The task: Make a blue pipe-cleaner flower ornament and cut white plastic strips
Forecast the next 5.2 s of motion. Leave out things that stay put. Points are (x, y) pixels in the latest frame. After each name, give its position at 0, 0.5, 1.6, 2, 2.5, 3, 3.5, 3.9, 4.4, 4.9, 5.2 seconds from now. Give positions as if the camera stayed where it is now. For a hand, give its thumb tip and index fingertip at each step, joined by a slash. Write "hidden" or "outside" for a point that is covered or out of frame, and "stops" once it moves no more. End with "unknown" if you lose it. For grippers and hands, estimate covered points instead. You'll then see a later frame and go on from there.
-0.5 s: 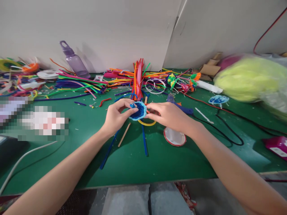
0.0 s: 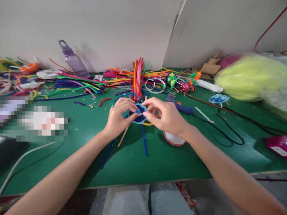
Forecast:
blue pipe-cleaner flower ornament: (139, 113) (140, 115) (140, 114) (141, 114) (140, 114) (141, 117) stops
left hand: (141, 113)/(137, 115) (145, 116)/(139, 117) (143, 115)/(140, 117) (142, 115)/(141, 118) (141, 115)/(140, 118) (145, 119)/(141, 120) (146, 120)/(140, 120) (144, 119)/(141, 122) (145, 118)/(140, 120) (145, 117)/(139, 117) (145, 118)/(143, 116)
right hand: (145, 114)/(142, 108) (140, 115)/(142, 114) (143, 116)/(142, 115) (144, 115)/(143, 116) (144, 118)/(143, 117) (145, 117)/(144, 118) (145, 117)/(144, 119) (145, 118)/(145, 120) (147, 116)/(146, 116) (149, 109)/(147, 109) (146, 112)/(145, 113)

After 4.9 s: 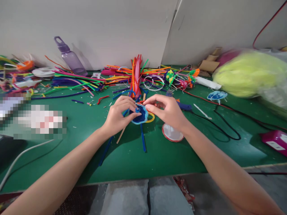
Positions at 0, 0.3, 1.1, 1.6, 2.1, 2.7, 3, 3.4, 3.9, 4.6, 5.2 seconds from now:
left hand: (142, 114)/(136, 114) (143, 115)/(140, 113) (143, 115)/(141, 112) stops
right hand: (146, 106)/(145, 106) (144, 109)/(142, 110) (150, 108)/(149, 109) (151, 108)/(145, 109) (157, 110)/(151, 102) (156, 110)/(150, 102) (157, 111)/(150, 103) (157, 110)/(150, 102) (151, 106)/(149, 102) (142, 114)/(141, 113) (145, 113)/(143, 114)

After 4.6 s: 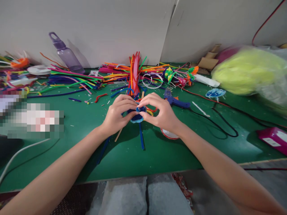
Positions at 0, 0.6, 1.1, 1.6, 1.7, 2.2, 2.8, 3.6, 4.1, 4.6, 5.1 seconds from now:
blue pipe-cleaner flower ornament: (137, 114) (137, 115) (138, 116) (137, 112) (138, 114) (138, 116) (137, 117) (137, 117) (139, 116) (140, 119) (137, 113)
left hand: (143, 115)/(141, 111) (141, 113)/(141, 111) (141, 113)/(142, 113) (139, 110)/(140, 109) (139, 111)/(140, 110) (139, 112)/(142, 115) (140, 110)/(139, 113) (139, 111)/(139, 114) (141, 112)/(142, 113) (143, 116)/(144, 116) (139, 108)/(139, 109)
right hand: (140, 112)/(139, 111) (143, 111)/(141, 112) (143, 109)/(142, 113) (150, 101)/(142, 101) (147, 103)/(140, 104) (141, 109)/(139, 109) (140, 109)/(138, 108) (140, 110)/(140, 109) (141, 109)/(139, 108) (140, 112)/(141, 111) (146, 103)/(142, 103)

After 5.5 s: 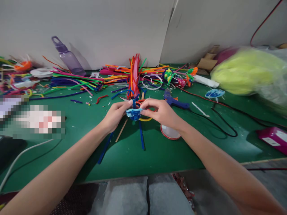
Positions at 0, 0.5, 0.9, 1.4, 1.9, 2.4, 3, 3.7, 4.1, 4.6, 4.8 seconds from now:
blue pipe-cleaner flower ornament: (135, 113) (140, 106) (141, 107) (141, 109) (142, 110) (140, 105) (138, 102) (138, 100) (137, 99) (139, 103) (140, 102)
left hand: (135, 101)/(137, 109) (137, 104)/(135, 107) (137, 104)/(134, 107) (136, 104)/(138, 110) (137, 106)/(136, 111) (135, 103)/(134, 107) (131, 100)/(131, 102) (130, 98)/(131, 100) (130, 98)/(131, 100) (133, 102)/(134, 103) (128, 97)/(133, 93)
right hand: (140, 112)/(140, 111) (145, 103)/(147, 104) (146, 103)/(146, 104) (145, 101)/(147, 105) (146, 103)/(147, 105) (148, 98)/(146, 103) (145, 105)/(143, 105) (137, 112)/(137, 106) (136, 108)/(138, 106) (144, 105)/(143, 103) (143, 107)/(145, 105)

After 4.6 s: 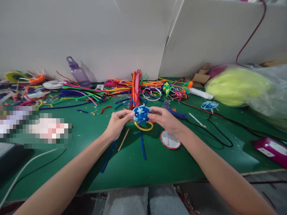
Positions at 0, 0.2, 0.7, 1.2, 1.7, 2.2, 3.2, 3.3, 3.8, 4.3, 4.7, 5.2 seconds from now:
blue pipe-cleaner flower ornament: (141, 114) (142, 113) (139, 113) (140, 116) (146, 119) (141, 121) stops
white plastic strip: (152, 94) (152, 94) (152, 94) (152, 94) (152, 94) (152, 94) (146, 87) (148, 81) (134, 88) (138, 112) (146, 107) (162, 101)
left hand: (136, 113)/(137, 114) (132, 109)/(136, 105) (138, 116)/(138, 105) (142, 123)/(141, 106) (127, 106)/(129, 104) (120, 104)/(121, 103) (119, 106)/(121, 105) (119, 106)/(122, 105) (120, 103)/(125, 102) (117, 102)/(118, 105) (110, 101)/(113, 104) (102, 100)/(104, 105)
right hand: (146, 117)/(145, 114) (145, 118)/(147, 117) (144, 120)/(141, 120) (146, 115)/(145, 115) (150, 115)/(149, 116) (152, 110)/(151, 113) (147, 80)/(147, 85) (148, 68)/(147, 73) (132, 90)/(131, 91) (155, 104)/(147, 99) (174, 94)/(170, 86) (208, 86)/(210, 76)

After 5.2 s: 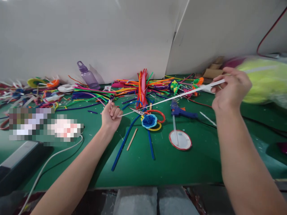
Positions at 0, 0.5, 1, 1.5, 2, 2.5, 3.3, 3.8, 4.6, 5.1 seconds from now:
white plastic strip: (170, 99) (173, 116) (169, 122) (162, 154) (165, 170) (165, 170) (164, 156) (158, 152) (160, 133) (148, 134)
left hand: (110, 100)/(113, 105) (120, 101)/(119, 100) (120, 104)/(120, 98) (142, 115)/(139, 115) (145, 118)/(140, 117) (145, 117)/(140, 114) (140, 111)/(136, 111) (127, 100)/(124, 103) (139, 108)/(145, 115) (145, 116)/(145, 121)
right hand: (223, 81)/(225, 70) (212, 78)/(215, 60) (215, 77)/(199, 69) (153, 103)/(153, 107) (141, 117)/(146, 123) (142, 117)/(146, 124) (160, 95)/(154, 100) (139, 126)/(146, 131) (155, 101)/(155, 109) (145, 113)/(143, 113)

